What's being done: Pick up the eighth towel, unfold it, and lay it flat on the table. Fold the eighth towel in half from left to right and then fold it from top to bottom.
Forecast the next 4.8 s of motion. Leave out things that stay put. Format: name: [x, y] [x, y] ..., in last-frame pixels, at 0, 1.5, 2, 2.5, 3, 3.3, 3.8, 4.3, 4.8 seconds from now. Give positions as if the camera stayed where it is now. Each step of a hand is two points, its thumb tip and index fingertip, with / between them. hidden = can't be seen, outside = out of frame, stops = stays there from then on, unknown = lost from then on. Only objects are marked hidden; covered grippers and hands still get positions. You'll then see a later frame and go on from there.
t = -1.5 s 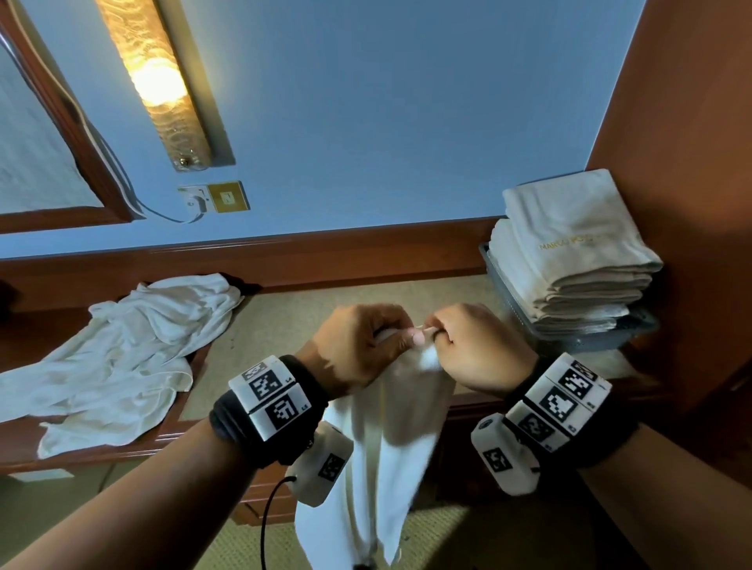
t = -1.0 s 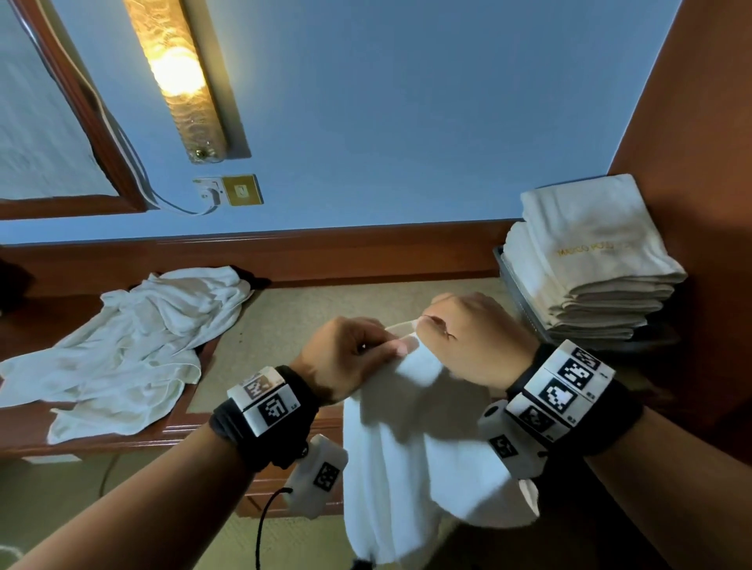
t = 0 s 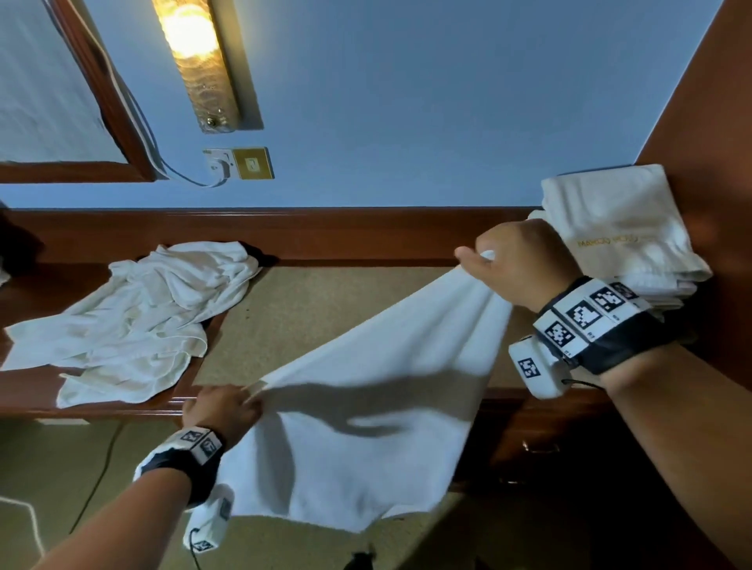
white hotel towel with gold lettering: [370, 417] [383, 439] [374, 351] [368, 293] [372, 305] [372, 336] [372, 336] [369, 333] [377, 325]
left hand: [254, 400]/[251, 402] [203, 355]/[214, 357] unknown
right hand: [468, 247]/[508, 268] [497, 355]/[502, 358] unknown

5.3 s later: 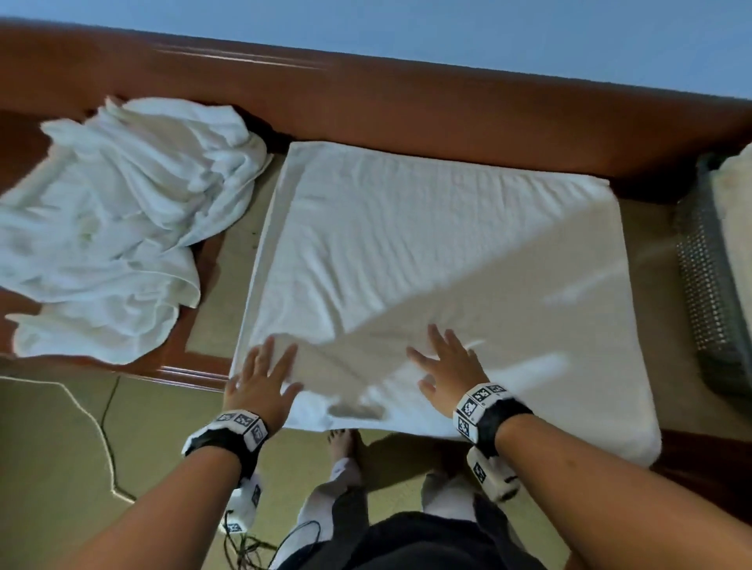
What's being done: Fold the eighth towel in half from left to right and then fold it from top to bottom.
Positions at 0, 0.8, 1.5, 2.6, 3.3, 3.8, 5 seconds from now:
white hotel towel with gold lettering: [447, 300] [425, 301] [416, 305] [409, 304] [417, 293] [407, 297] [437, 306]
left hand: [298, 380]/[287, 342] [233, 365]/[227, 369] [226, 453]/[243, 447] [236, 430]/[225, 427] [254, 425]/[253, 414] [210, 427]/[213, 423] [257, 372]/[246, 364]
right hand: [419, 376]/[404, 344] [349, 369]/[343, 340] [316, 394]/[306, 360] [301, 390]/[289, 358] [330, 408]/[302, 365] [340, 402]/[301, 364] [397, 384]/[383, 340]

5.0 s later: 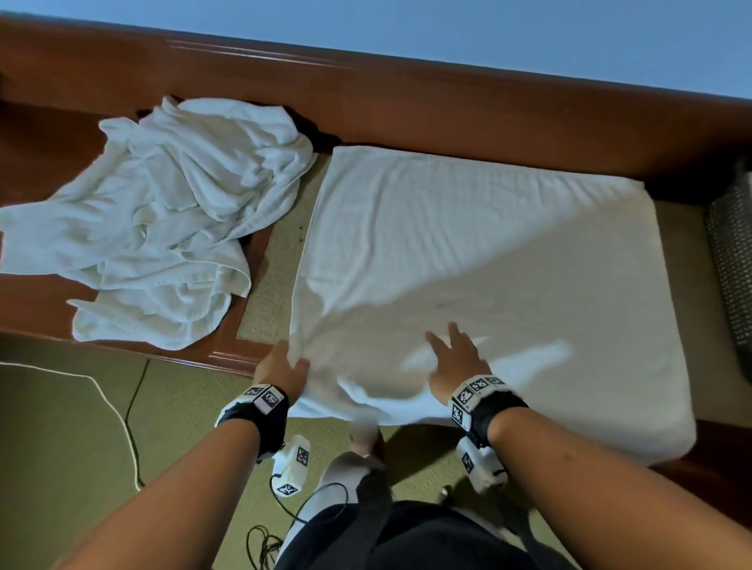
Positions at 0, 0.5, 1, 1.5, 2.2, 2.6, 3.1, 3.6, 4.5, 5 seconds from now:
white hotel towel with gold lettering: [488, 296] [545, 313] [543, 313] [542, 333] [543, 339] [543, 317] [527, 302] stops
left hand: [310, 359]/[298, 351] [533, 423]/[528, 399] [442, 416]/[424, 415] [440, 439]/[427, 444] [414, 469]/[404, 465] [414, 391]/[409, 383] [429, 299]/[436, 272] [444, 209]/[444, 176] [487, 335]/[481, 290] [489, 370]/[483, 327]
right hand: [447, 372]/[431, 331] [606, 440]/[596, 423] [535, 425]/[556, 403] [525, 451]/[537, 456] [550, 500]/[550, 491] [535, 438]/[539, 407] [492, 323]/[508, 290] [489, 207]/[512, 190] [622, 354]/[671, 349] [665, 375]/[678, 371]

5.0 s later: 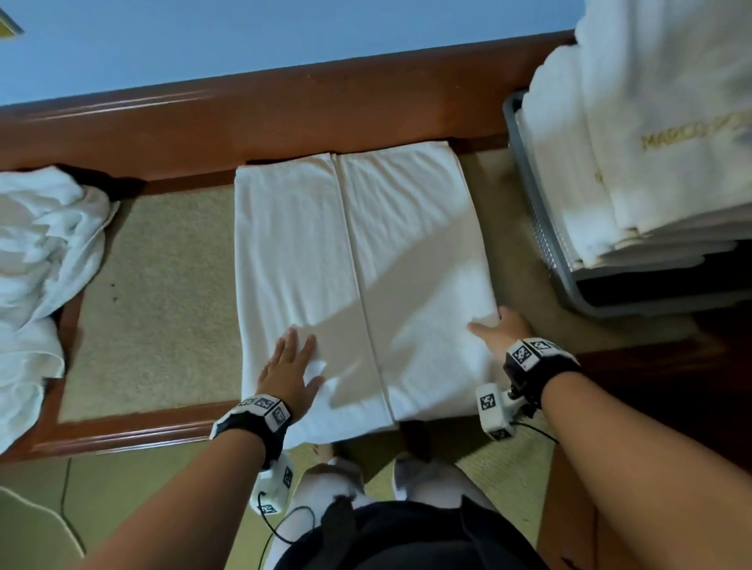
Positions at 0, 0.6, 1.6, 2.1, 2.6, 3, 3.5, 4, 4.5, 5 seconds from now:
white hotel towel with gold lettering: [364, 288] [365, 301] [320, 303] [319, 301] [317, 307] [317, 307] [317, 307] [317, 307] [320, 306] [321, 330]
left hand: [320, 375]/[309, 334] [287, 415]/[288, 396] [267, 436]/[250, 420] [280, 447]/[285, 427] [259, 356]/[260, 322] [303, 325]/[298, 285] [299, 237]/[277, 207] [284, 204]/[243, 177] [279, 324]/[268, 317] [302, 489]/[287, 480]
right hand: [477, 331]/[496, 321] [443, 387]/[447, 363] [363, 460]/[335, 414] [380, 460]/[378, 440] [375, 376]/[359, 343] [355, 326]/[352, 290] [315, 235]/[341, 191] [311, 207]/[335, 166] [336, 330]/[369, 326] [364, 476]/[378, 467]

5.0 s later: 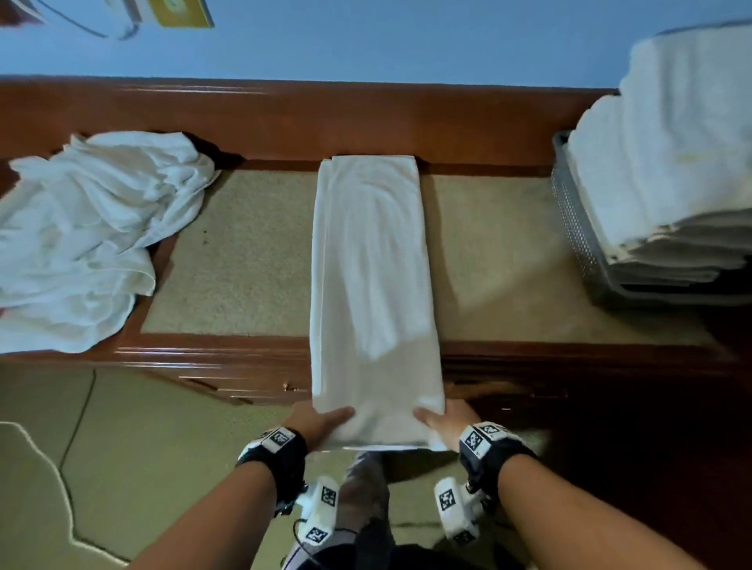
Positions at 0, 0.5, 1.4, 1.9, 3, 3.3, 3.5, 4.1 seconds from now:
white hotel towel with gold lettering: [374, 300] [383, 350] [379, 271] [392, 243] [377, 261] [376, 259] [374, 233] [366, 213]
left hand: [357, 412]/[338, 411] [346, 479]/[331, 471] [332, 303]/[329, 268] [347, 187]/[348, 189] [334, 178]/[328, 180] [346, 181]/[329, 195] [336, 157]/[328, 163] [311, 255]/[316, 238]
right hand: [412, 413]/[421, 413] [449, 465]/[451, 453] [454, 304]/[447, 276] [454, 217]/[467, 211] [406, 185]/[422, 188] [399, 185]/[416, 197] [405, 159]/[412, 165] [429, 261]/[424, 244]

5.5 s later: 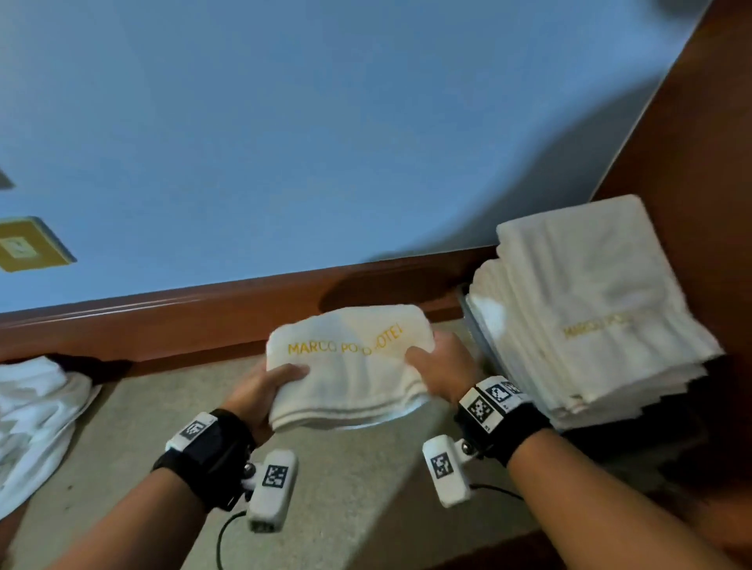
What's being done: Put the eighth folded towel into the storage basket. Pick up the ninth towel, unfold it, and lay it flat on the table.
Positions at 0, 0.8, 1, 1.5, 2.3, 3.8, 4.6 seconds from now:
white hotel towel with gold lettering: [350, 364] [642, 269] [640, 270] [640, 270] [640, 270] hidden hidden
left hand: [316, 369]/[323, 354] [610, 281]/[582, 270] [628, 278]/[625, 238] [599, 313]/[598, 265] unknown
right hand: [416, 346]/[413, 334] [710, 297]/outside [644, 317]/[674, 291] [647, 316]/[660, 292] unknown

